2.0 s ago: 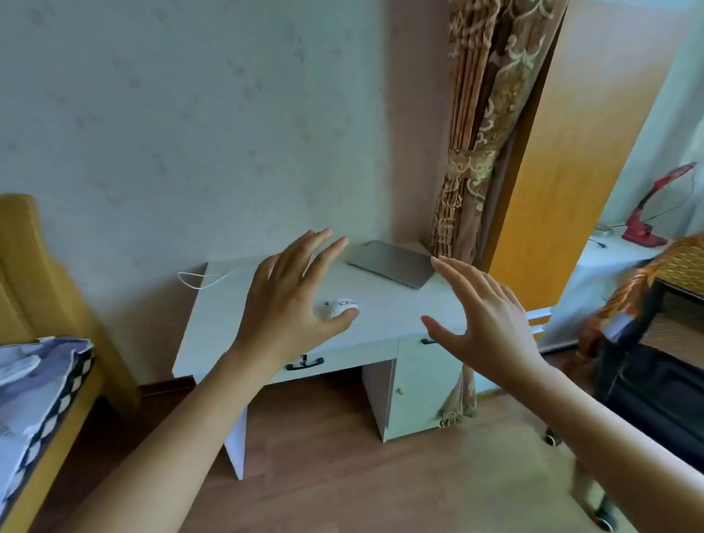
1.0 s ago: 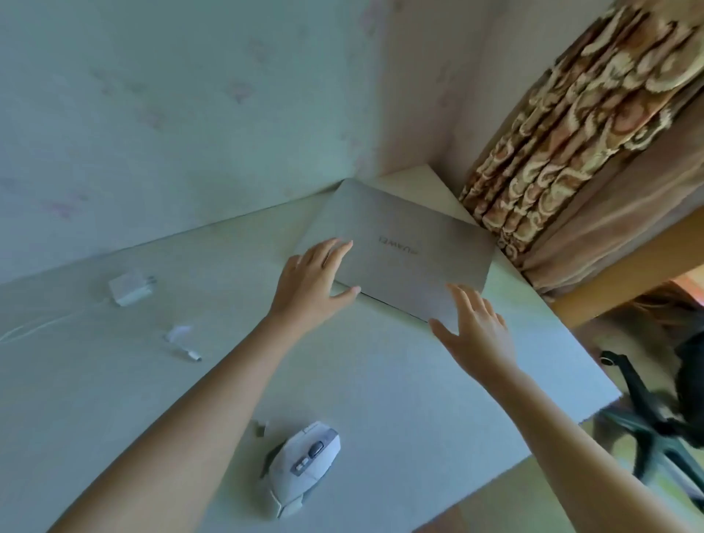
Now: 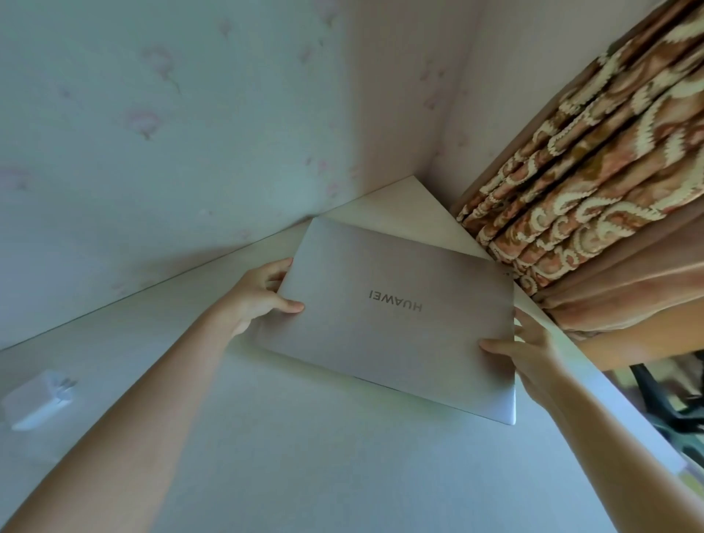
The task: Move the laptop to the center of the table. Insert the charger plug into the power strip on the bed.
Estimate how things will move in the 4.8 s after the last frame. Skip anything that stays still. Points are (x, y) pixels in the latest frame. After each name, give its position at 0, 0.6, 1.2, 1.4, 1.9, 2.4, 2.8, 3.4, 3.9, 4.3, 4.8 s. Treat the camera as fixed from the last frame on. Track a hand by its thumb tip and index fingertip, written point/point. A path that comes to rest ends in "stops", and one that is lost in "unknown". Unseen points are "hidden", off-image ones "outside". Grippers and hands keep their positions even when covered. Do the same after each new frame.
silver Huawei laptop: (394, 310) (323, 377) outside outside outside outside stops
white charger plug: (35, 401) (35, 401) (35, 401) (35, 401) (35, 401) (35, 401) (31, 403) outside outside hidden outside
left hand: (301, 314)/(303, 265) (167, 453)/(153, 366) outside outside outside outside (3, 441)/outside outside unknown
right hand: (481, 352)/(489, 310) (440, 416)/(442, 342) outside outside outside outside (50, 497)/(49, 446) (29, 513)/outside unknown

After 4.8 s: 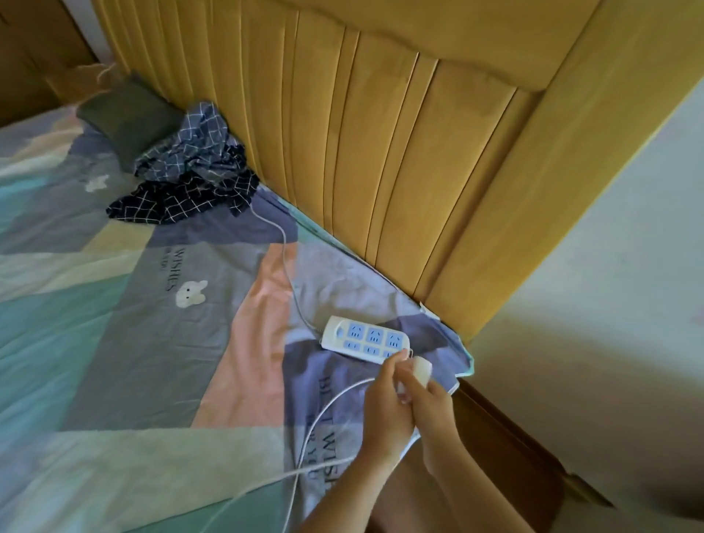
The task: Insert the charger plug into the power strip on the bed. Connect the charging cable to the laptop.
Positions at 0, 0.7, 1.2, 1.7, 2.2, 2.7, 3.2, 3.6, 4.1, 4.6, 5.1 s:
white charger plug: (418, 371) (399, 362) (394, 357) stops
white charging cable: (303, 462) (344, 431) (343, 438) (343, 424) (460, 467) outside outside outside outside outside outside
left hand: (421, 383)/(427, 368) (357, 377)/(378, 345) (351, 364)/(379, 342) (382, 347)/(399, 316) outside outside outside outside outside outside outside
right hand: (396, 372)/(393, 381) (387, 354)/(403, 355) (388, 347)/(403, 343) (386, 354)/(410, 347) outside outside outside outside outside outside outside

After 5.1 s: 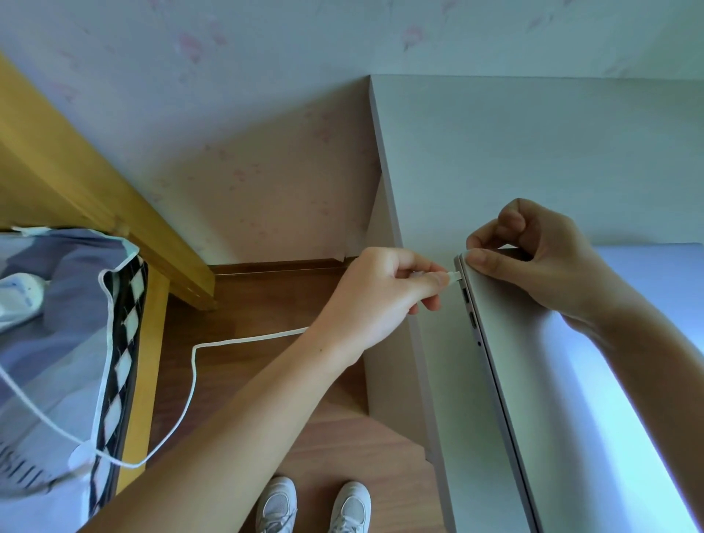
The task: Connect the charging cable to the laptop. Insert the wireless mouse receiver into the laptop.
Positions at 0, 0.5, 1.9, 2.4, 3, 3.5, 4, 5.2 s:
silver Huawei laptop: (616, 407) (624, 384) (531, 365) (531, 365) (531, 365) (531, 365) (555, 370) (618, 361)
white charging cable: (196, 348) (191, 348) (355, 287) stops
left hand: (448, 270)/(449, 279) (434, 274)/(436, 281) outside/(686, 299) outside outside outside outside outside
right hand: (467, 257)/(517, 236) (443, 268)/(480, 249) outside outside outside outside outside outside

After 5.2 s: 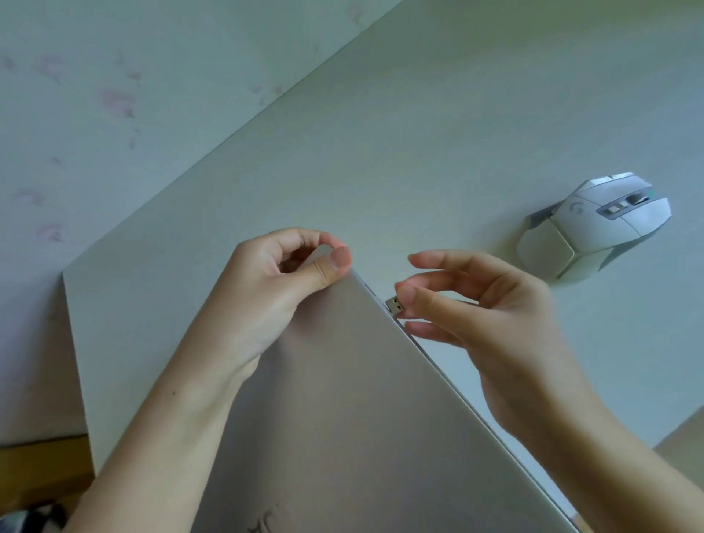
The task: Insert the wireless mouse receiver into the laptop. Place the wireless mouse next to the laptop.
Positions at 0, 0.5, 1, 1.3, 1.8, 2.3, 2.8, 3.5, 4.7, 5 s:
silver Huawei laptop: (303, 484) (294, 493) (292, 487) (291, 500) stops
small USB mouse receiver: (395, 306) (384, 293) hidden hidden hidden hidden hidden hidden hidden hidden
white wireless mouse: (596, 227) (596, 227) (596, 227) (596, 227) (596, 227) (544, 245) (519, 259) (523, 271) (463, 281) (470, 290)
left hand: (352, 254)/(351, 249) (365, 256)/(361, 258) (378, 270)/(367, 257) (381, 352)/(361, 292) (392, 336)/(365, 293) (432, 315)/(399, 289) (442, 317)/(397, 281) (507, 270)/(428, 210) (444, 333)/(396, 313) (478, 395)/(413, 326)
right hand: (401, 295)/(408, 266) (387, 279)/(395, 259) (379, 365)/(373, 288) (381, 387)/(379, 319) (599, 273)/(534, 196) (587, 234)/(511, 274) (490, 255)/(476, 218) (526, 215)/(460, 223) (466, 324)/(451, 270) (542, 346)/(504, 259)

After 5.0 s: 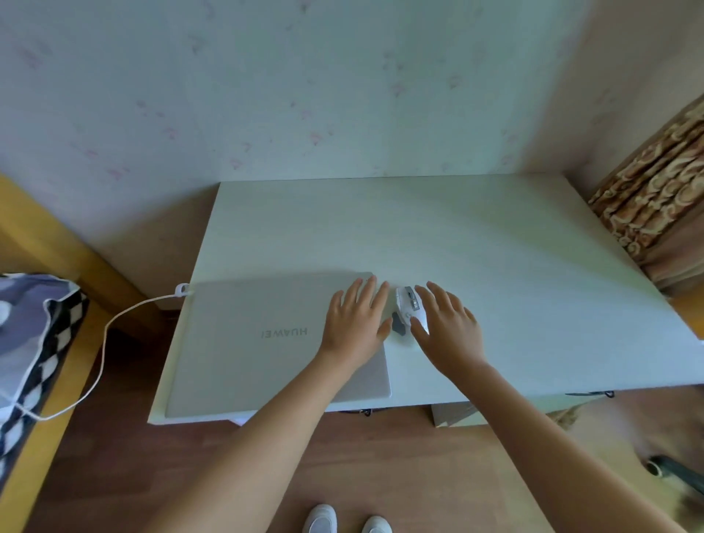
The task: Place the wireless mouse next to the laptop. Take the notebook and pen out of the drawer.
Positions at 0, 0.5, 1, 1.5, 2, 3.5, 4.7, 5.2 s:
left hand: (384, 328)/(378, 293) (449, 384)/(451, 346) outside unknown
right hand: (412, 316)/(420, 287) (523, 436)/(558, 382) unknown

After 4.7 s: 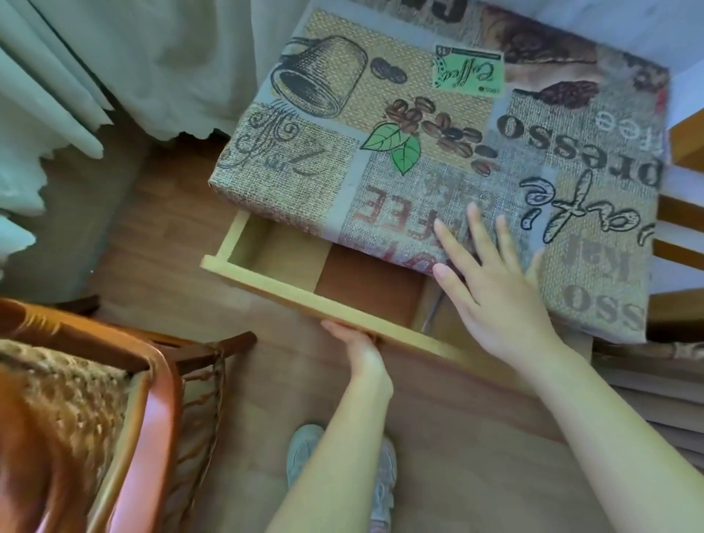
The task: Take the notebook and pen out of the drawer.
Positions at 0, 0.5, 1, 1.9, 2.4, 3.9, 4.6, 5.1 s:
light wooden drawer: (385, 313) (392, 328) (396, 358) (393, 353) stops
brown leather notebook: (372, 284) (372, 284) (372, 284) (372, 320) (394, 327) (388, 322) (410, 342) (424, 435)
slim gray pen: (432, 311) (432, 311) (432, 311) (443, 337) (441, 331) (433, 332) (467, 353) (515, 443)
left hand: (315, 308)/(350, 310) (377, 322)/(368, 347) (375, 382)/(358, 398) (357, 364)/(344, 285) (361, 339)/(363, 281) (350, 335)/(345, 271) (372, 359)/(359, 291) (376, 416)/(357, 324)
right hand: (440, 263)/(441, 216) (436, 308)/(443, 254) (435, 377)/(452, 321) (411, 370)/(424, 333) (423, 370)/(421, 344) (399, 335)/(420, 322) (431, 355)/(449, 331) (450, 411)/(461, 373)

